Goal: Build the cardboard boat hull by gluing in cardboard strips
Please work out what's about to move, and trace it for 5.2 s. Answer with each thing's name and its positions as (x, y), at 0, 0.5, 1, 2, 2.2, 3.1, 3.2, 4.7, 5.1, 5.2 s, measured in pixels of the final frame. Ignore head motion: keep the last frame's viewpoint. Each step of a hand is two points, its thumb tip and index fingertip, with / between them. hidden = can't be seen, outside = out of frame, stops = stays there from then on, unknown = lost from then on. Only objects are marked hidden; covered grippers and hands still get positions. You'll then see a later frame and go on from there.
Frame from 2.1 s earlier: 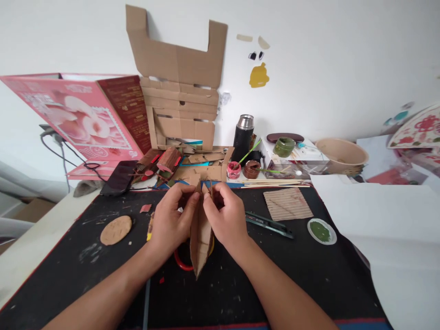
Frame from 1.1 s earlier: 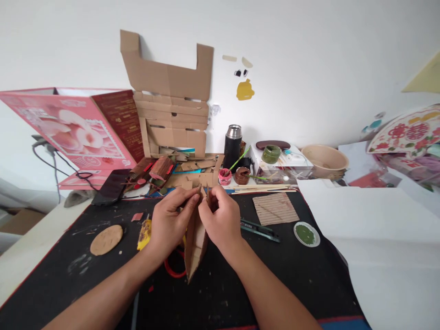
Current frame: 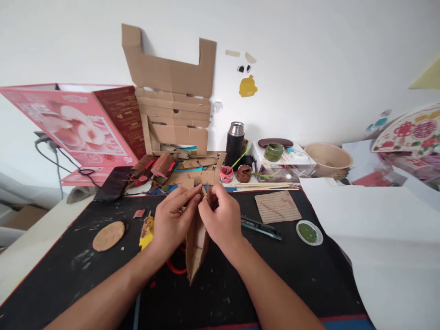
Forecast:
brown cardboard boat hull: (197, 237) (195, 240) (194, 243) (192, 244) stops

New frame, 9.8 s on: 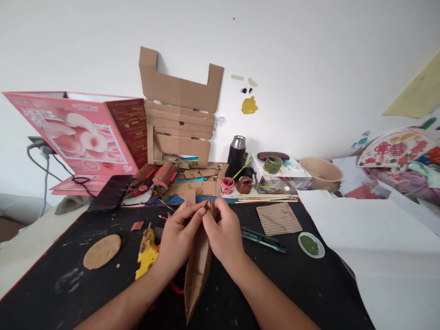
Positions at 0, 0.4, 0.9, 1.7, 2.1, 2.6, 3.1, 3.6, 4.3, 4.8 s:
left hand: (205, 210)/(211, 205) (205, 209)/(210, 205) (205, 209)/(210, 204) (205, 209)/(210, 205) (205, 209)/(210, 205) (205, 209)/(210, 206) (207, 209)/(213, 212) stops

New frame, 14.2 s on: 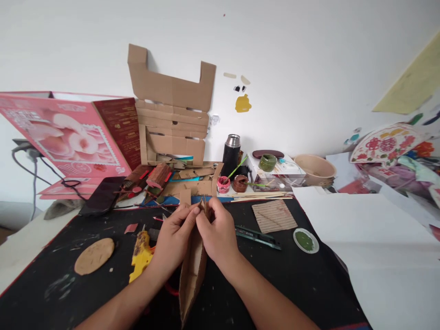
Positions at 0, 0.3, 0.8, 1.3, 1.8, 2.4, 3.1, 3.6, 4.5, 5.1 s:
brown cardboard boat hull: (193, 264) (193, 264) (193, 265) (192, 264) (193, 265) (201, 247) (189, 245) (194, 239) (200, 236) (192, 223)
left hand: (200, 209)/(207, 217) (200, 209)/(207, 216) (200, 209)/(207, 216) (200, 209)/(208, 215) (201, 208)/(209, 213) (204, 210)/(208, 200) (193, 208)/(196, 197) (197, 204)/(202, 197) (210, 218)/(208, 194) (205, 208)/(202, 193)
right hand: (199, 210)/(207, 219) (199, 211)/(207, 219) (199, 211)/(206, 219) (199, 211)/(206, 219) (198, 210)/(207, 219) (206, 204)/(214, 213) (192, 209)/(195, 212) (197, 203)/(191, 204) (201, 201)/(199, 217) (207, 196)/(200, 204)

